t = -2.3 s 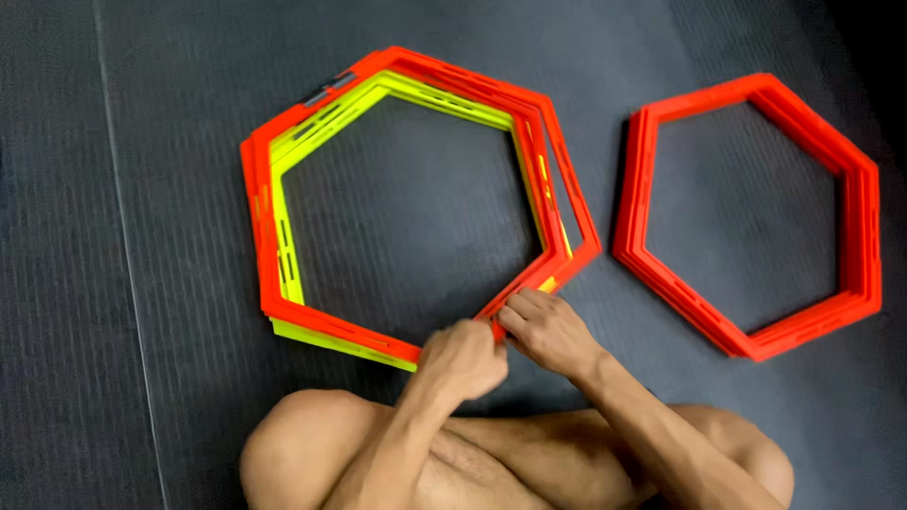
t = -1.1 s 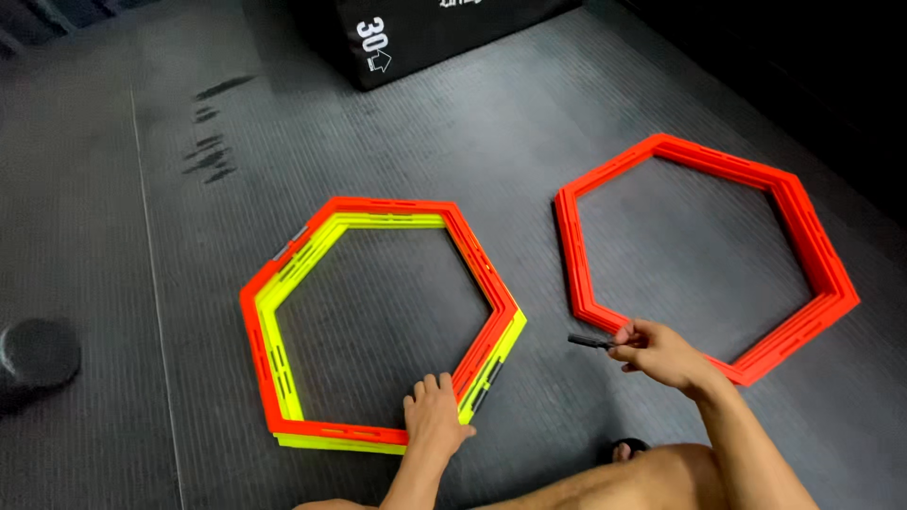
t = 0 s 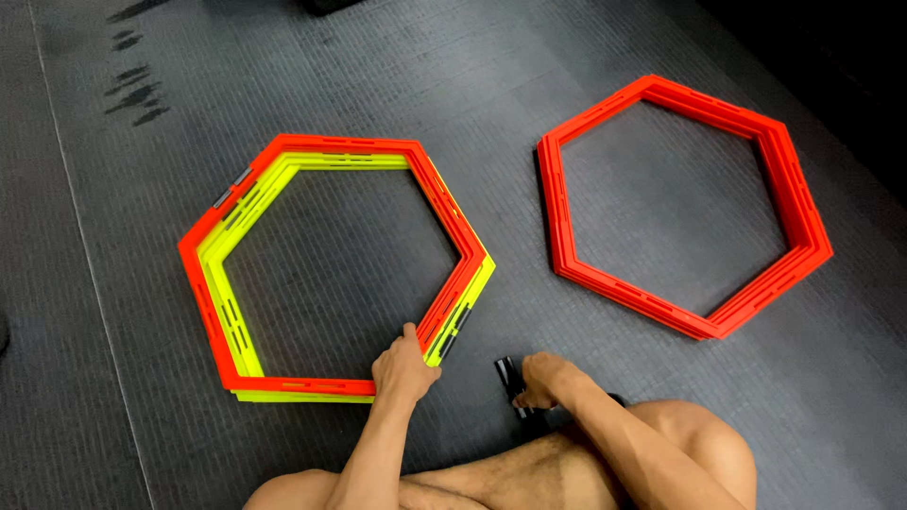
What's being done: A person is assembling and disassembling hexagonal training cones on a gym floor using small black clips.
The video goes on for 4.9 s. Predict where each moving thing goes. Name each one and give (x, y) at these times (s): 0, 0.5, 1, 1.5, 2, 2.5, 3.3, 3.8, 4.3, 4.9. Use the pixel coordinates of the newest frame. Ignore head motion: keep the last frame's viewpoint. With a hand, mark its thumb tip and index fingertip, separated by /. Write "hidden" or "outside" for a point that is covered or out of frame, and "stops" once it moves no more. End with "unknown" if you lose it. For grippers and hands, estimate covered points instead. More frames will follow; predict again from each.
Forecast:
small black clip: (512, 385) (517, 326) (521, 313) (544, 317) (547, 328) stops
red hexagonal ring: (330, 264) (323, 256) (322, 259) (355, 271) (364, 267) (149, 207) outside outside (167, 354) (197, 370)
red hexagonal ring: hidden hidden hidden hidden (359, 280) (359, 280) (332, 249) (349, 217) (369, 180) (356, 268)
stack of yellow and red hexagonal rings: (344, 273) (344, 273) (344, 273) (370, 280) (379, 285) (381, 277) (365, 239) (372, 207) (379, 172) (375, 225)
left hand: (431, 370)/(408, 331) (429, 358)/(398, 322) (433, 356)/(405, 342) (466, 357)/(448, 312) (465, 347)/(456, 345) (69, 325)/(95, 281) outside (4, 436)/(28, 425) (206, 450)/(222, 453) (240, 462)/(242, 476)
right hand: (514, 407)/(537, 385) (520, 347)/(540, 342) (522, 333)/(541, 327) (551, 329)/(559, 317) (469, 336)/(492, 321) (455, 382)/(497, 331) (382, 355)/(404, 348) (426, 286)/(449, 282) (482, 218)/(504, 203) (577, 278)/(580, 266)

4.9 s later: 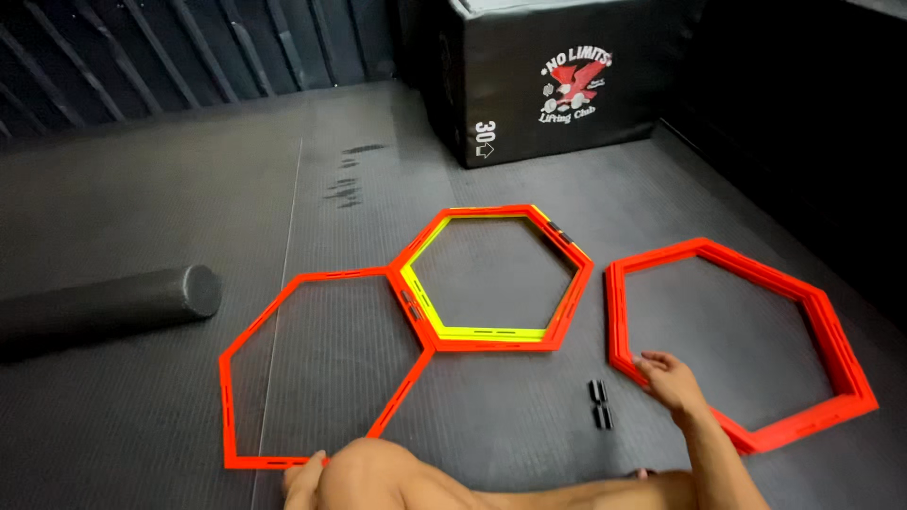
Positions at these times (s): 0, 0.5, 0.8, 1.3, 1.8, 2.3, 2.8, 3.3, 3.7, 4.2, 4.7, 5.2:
red hexagonal ring: (323, 368) (314, 380) (306, 390) (310, 391) (324, 367) (321, 354) (344, 341) (334, 338) (326, 340) (315, 344) (310, 343) (335, 342)
right hand: (633, 358)/(638, 355) (564, 341)/(573, 321) (527, 374)/(530, 357) (478, 379)/(480, 375) (470, 369)/(470, 357) (445, 353)/(439, 344) (445, 368)/(452, 357) (449, 362)/(447, 337) (446, 345)/(450, 317) (446, 342)/(447, 323) (445, 337)/(444, 323) (438, 370)/(431, 360)

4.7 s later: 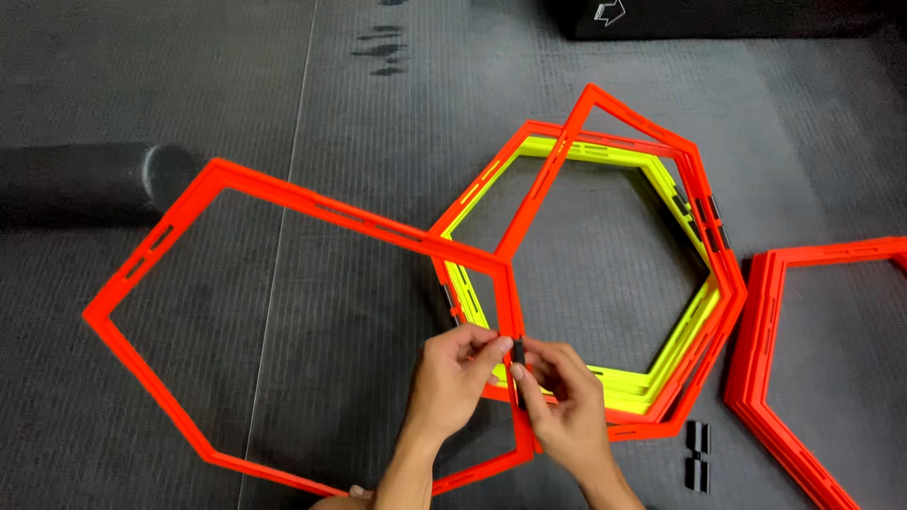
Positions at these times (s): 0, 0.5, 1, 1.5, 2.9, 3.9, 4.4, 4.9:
red hexagonal ring: (309, 340) (348, 338) (306, 348) (351, 345) (353, 345) (358, 345) (295, 263) (260, 370)
red hexagonal ring: (621, 272) (618, 276) (619, 275) (620, 272) (614, 271) (631, 286) (695, 275) (646, 303)
left hand: (506, 341)/(505, 347) (496, 338)/(491, 331) (495, 330)/(476, 337) (485, 318)/(481, 315) (489, 322)/(484, 313) (261, 410)/(193, 419) (116, 351)/(97, 367) (187, 477)/(218, 433)
right hand: (516, 368)/(517, 343) (493, 404)/(484, 377) (489, 387)/(495, 380) (485, 370)/(510, 371) (513, 350)/(492, 335) (503, 338)/(497, 310) (556, 297)/(540, 292) (536, 303)/(515, 340)

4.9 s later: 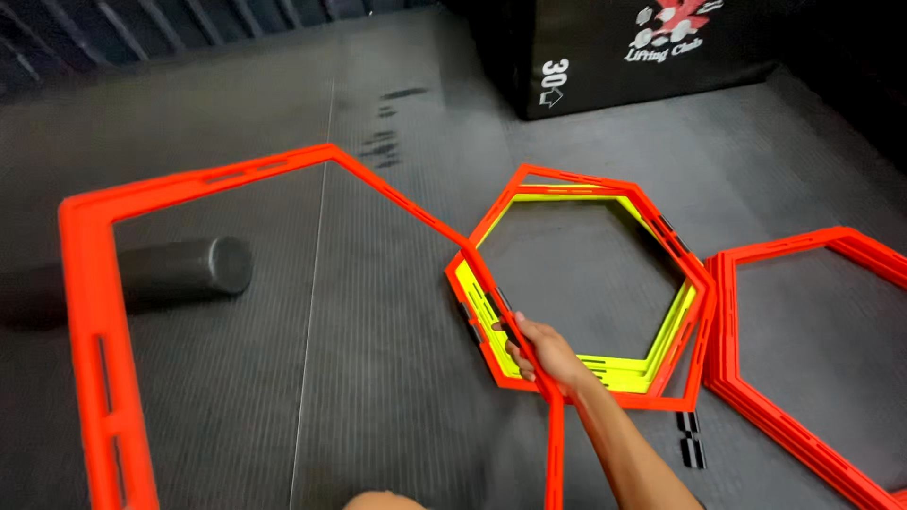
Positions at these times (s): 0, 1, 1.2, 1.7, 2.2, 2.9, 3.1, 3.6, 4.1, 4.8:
red hexagonal ring: (312, 368) (647, 249) (640, 247) (622, 260) (640, 241) (318, 388) (315, 367) (348, 359) (281, 347) (379, 282)
red hexagonal ring: (591, 290) (548, 304) (548, 304) (560, 298) (558, 293) (538, 299) (538, 299) (560, 291) (555, 278) (599, 275)
left hand: (268, 438)/(285, 417) (706, 460)/(700, 325) (526, 385)/(528, 363) (511, 360)/(507, 354) (502, 358)/(503, 353) (314, 481)/(273, 465) (297, 459)/(255, 444) (312, 470)/(278, 448) outside/(248, 500) (289, 377)/(241, 393)
right hand: (513, 306)/(503, 339) (806, 447)/(791, 475) (772, 395)/(747, 402) (746, 327)/(732, 344) (779, 483)/(767, 462) (399, 478)/(401, 474) (486, 329)/(488, 327) (472, 312)/(487, 327) (479, 272)/(471, 306) (527, 249)/(509, 254)

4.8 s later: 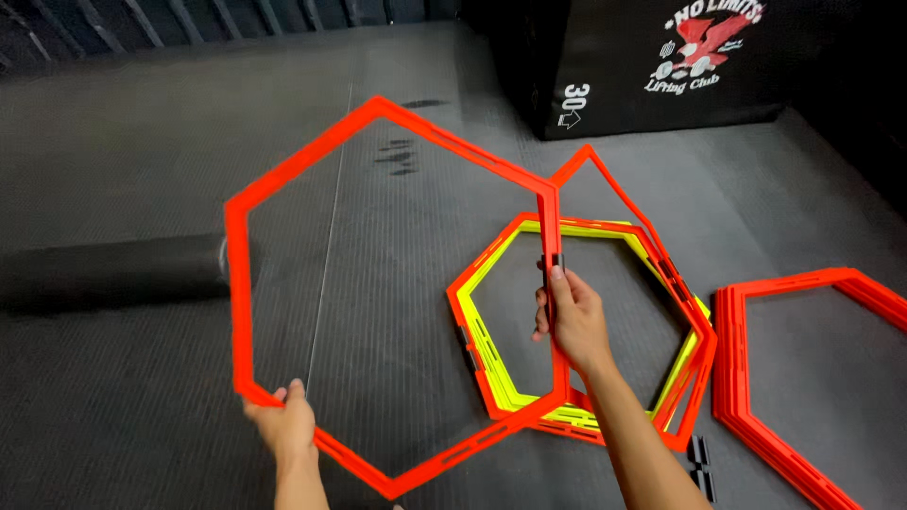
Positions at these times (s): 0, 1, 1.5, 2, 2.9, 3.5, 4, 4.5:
red hexagonal ring: (397, 295) (405, 340) (415, 342) (441, 337) (432, 340) (472, 370) (539, 412) (498, 386)
red hexagonal ring: (631, 305) (646, 297) (659, 305) (655, 300) (670, 298) (817, 343) (798, 385) (782, 360)
left hand: (295, 386)/(243, 400) (613, 314)/(583, 312) (614, 311)/(587, 312) (602, 306)/(584, 310) (597, 299)/(581, 308) (655, 368)/(644, 361) (509, 383)/(480, 337) (423, 418)/(364, 413)
right hand: (551, 272)/(531, 276) (578, 390)/(572, 386) (572, 370)/(585, 354) (577, 366)/(585, 358) (578, 363)/(583, 350) (597, 421)/(555, 429) (623, 431)/(587, 425) (649, 397)/(615, 349)

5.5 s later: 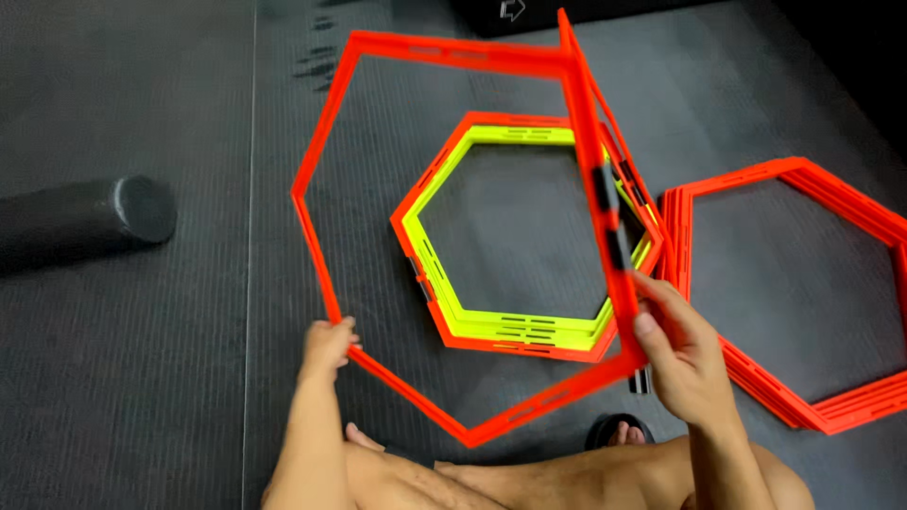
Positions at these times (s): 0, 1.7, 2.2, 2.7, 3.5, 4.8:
red hexagonal ring: (461, 227) (493, 265) (733, 315) outside outside outside
red hexagonal ring: (618, 191) (422, 284) (582, 255) (685, 237) (757, 233) (808, 240)
stack of yellow and red hexagonal rings: (524, 235) (524, 235) (524, 235) (532, 244) (529, 240) (457, 245)
left hand: (348, 320)/(340, 330) (460, 293)/(454, 282) (521, 200)/(532, 175) (626, 226)/(652, 235) outside (885, 466)/outside
right hand: (634, 314)/(625, 274) (32, 166)/(48, 137) unknown

